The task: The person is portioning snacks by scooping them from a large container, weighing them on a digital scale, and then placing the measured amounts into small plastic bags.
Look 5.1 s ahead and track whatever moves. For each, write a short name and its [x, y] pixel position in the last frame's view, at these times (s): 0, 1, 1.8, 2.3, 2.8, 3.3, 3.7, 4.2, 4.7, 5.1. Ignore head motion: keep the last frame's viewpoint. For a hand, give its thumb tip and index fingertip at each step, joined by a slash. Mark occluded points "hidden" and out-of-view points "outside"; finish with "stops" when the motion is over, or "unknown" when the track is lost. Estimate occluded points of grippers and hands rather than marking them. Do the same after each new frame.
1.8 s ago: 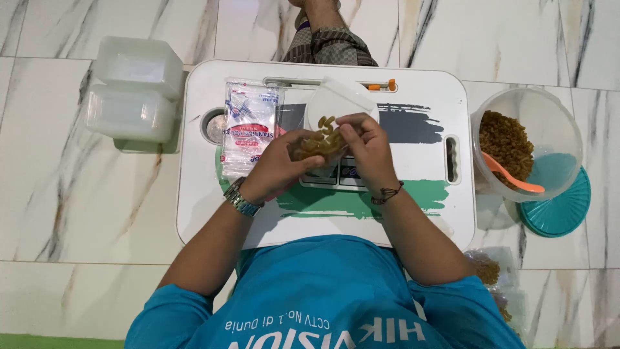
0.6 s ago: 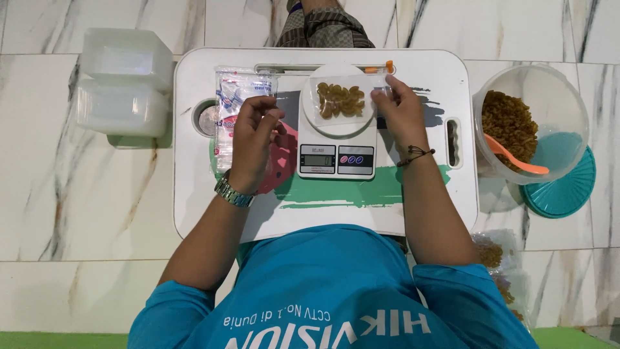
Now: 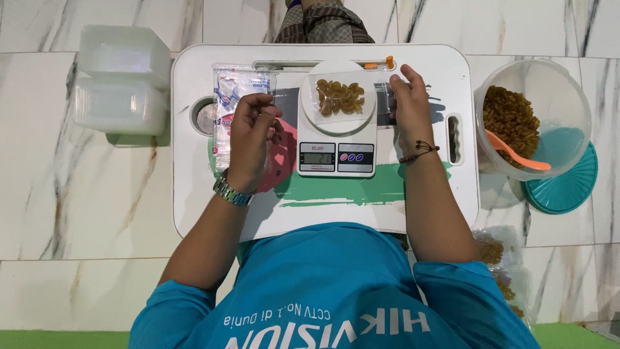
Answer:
small clear pouch of golden snacks: [343, 98] [315, 131] [307, 124] [314, 149] [313, 166] [312, 164] [315, 165] [579, 170] [518, 293] [518, 297]
left hand: [271, 108]/[269, 96] [309, 136]/[304, 129] [315, 147]/[308, 136] [313, 142]/[311, 134] [306, 130]/[311, 124] [312, 135]/[310, 132] [296, 128]/[295, 129] [273, 105]/[285, 101] [270, 112]/[280, 105] [268, 118]/[279, 111]
right hand: [397, 78]/[404, 69] [324, 146]/[322, 114] [321, 137]/[314, 119] [331, 127]/[324, 117] [324, 127]/[322, 124] [326, 123]/[319, 122] [312, 146]/[311, 126] [563, 159]/[570, 149] [509, 263]/[504, 256] [499, 259]/[503, 281]

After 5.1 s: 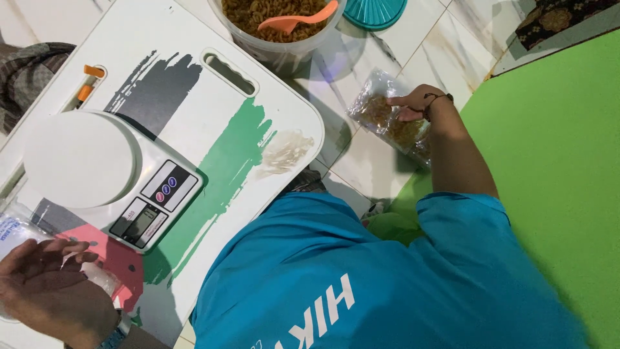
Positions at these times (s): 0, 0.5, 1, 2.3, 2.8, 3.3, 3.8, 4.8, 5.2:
small clear pouch of golden snacks: [406, 130] [383, 126] stops
printed pack of plastic bags: [24, 242] [24, 242] [3, 259] [12, 186] [15, 178] [1, 201] [14, 134] outside outside
small clear zip pouch: hidden hidden hidden hidden hidden hidden [25, 283] outside outside
left hand: outside/[28, 244] [26, 255]/outside [49, 245]/outside outside/[10, 262] [75, 245]/[56, 236] [73, 248]/[42, 215] [1, 305]/[28, 276] outside/[26, 265] outside
right hand: [387, 101]/[404, 114] outside [73, 213]/[63, 196] [89, 135]/[57, 140] [78, 126]/[54, 116] [74, 139]/[45, 127] [65, 73]/[39, 71] [56, 166]/[50, 160] [52, 169]/[47, 166]

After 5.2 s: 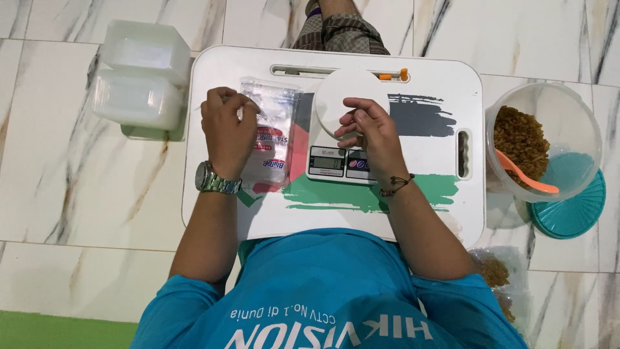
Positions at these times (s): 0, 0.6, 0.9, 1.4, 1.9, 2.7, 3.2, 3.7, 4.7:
small clear zip pouch: [232, 105] [347, 108] [336, 100] [320, 109] [314, 109] [309, 108] [307, 116] [315, 110] [332, 135]
left hand: [250, 106]/[255, 112] [318, 145]/[315, 128] [323, 148]/[319, 131] [321, 144]/[316, 135] [324, 150]/[317, 136] [318, 140]/[315, 141] [318, 141]/[312, 146] [317, 140]/[311, 141] [322, 151]/[329, 112]
right hand: [360, 110]/[346, 101] [318, 148]/[319, 132] [323, 145]/[322, 131] [330, 138]/[323, 135] [327, 140]/[322, 136] [320, 145]/[321, 132] [324, 137]/[330, 152] [326, 137]/[320, 136] [329, 150]/[330, 124]

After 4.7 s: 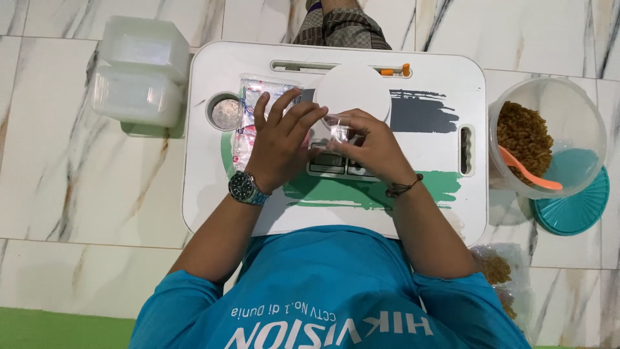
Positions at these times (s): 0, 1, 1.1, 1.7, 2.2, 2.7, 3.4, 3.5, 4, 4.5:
small clear zip pouch: [331, 131] [308, 136] [303, 132] [271, 120] [269, 118] [262, 116] [270, 117] [271, 125] [280, 143] [286, 154]
orange plastic spoon: [524, 172] [524, 172] [524, 172] [507, 137] [493, 138] [500, 123] [499, 124] [504, 126] [483, 96] [320, 87]
left hand: [322, 147]/[328, 107] [328, 151]/[319, 112] [319, 144]/[313, 97] [251, 116]/[270, 70] [256, 115]/[274, 74] [242, 112]/[257, 62] [251, 116]/[271, 67] [252, 117]/[274, 70] [257, 112]/[284, 71] [262, 125]/[302, 87]
right hand: [328, 146]/[330, 120] [383, 145]/[385, 126] [442, 119]/[444, 107] [520, 149]/[525, 148] [506, 150]/[507, 155] [515, 140]/[506, 145] [515, 137]/[508, 144] [521, 138]/[515, 140] [529, 116]/[512, 106] [378, 83]/[361, 73]

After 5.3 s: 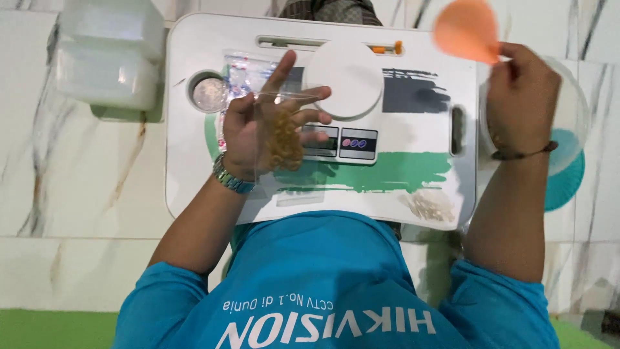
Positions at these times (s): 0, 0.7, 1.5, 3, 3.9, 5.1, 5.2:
small clear zip pouch: [276, 141] [281, 134] [273, 130] [278, 142] [284, 138] [298, 131] [299, 125]
orange plastic spoon: [473, 37] [489, 108] [492, 104] [474, 52] [508, 43] [511, 140] [511, 140]
left hand: [252, 97]/[293, 54] [241, 89]/[280, 47] [237, 96]/[272, 49] [260, 96]/[290, 54] [251, 90]/[290, 52] [250, 86]/[283, 52] [284, 85]/[291, 56]
right hand: [505, 69]/[497, 49] [493, 121]/[494, 126] [501, 123]/[494, 128] [513, 78]/[504, 63] [532, 78]/[526, 58] [299, 147]/[292, 116] [302, 135]/[300, 110]

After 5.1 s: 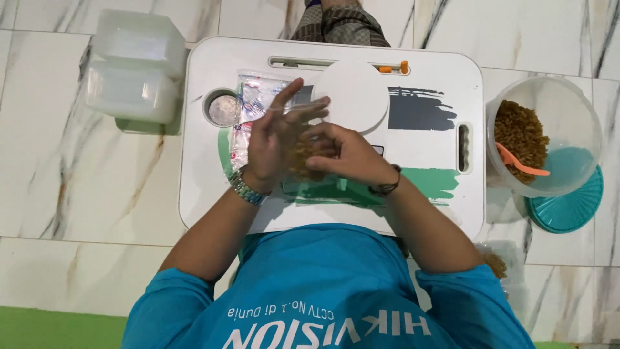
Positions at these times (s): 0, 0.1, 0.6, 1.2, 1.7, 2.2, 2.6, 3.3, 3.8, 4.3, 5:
small clear zip pouch: [310, 150] [311, 145] [321, 124] [321, 117] [321, 119] [321, 117] [315, 114] [317, 117] [320, 123] [337, 110] [340, 112]
left hand: [266, 109]/[297, 78] [297, 108]/[305, 81] [316, 124]/[315, 119] [324, 129]/[321, 122] [327, 137]/[323, 129] [322, 131]/[318, 126] [329, 135]/[322, 120] [325, 133]/[321, 115] [322, 136]/[317, 131] [318, 137]/[314, 132] [316, 136]/[310, 109]
right hand: [310, 165]/[304, 136] [314, 153]/[312, 130] [321, 146]/[325, 139] [324, 142]/[328, 147] [325, 147]/[327, 147] [323, 144]/[329, 151] [327, 135]/[331, 146] [322, 140]/[332, 151] [329, 136]/[331, 134] [367, 106]/[368, 96] [373, 107]/[379, 94]

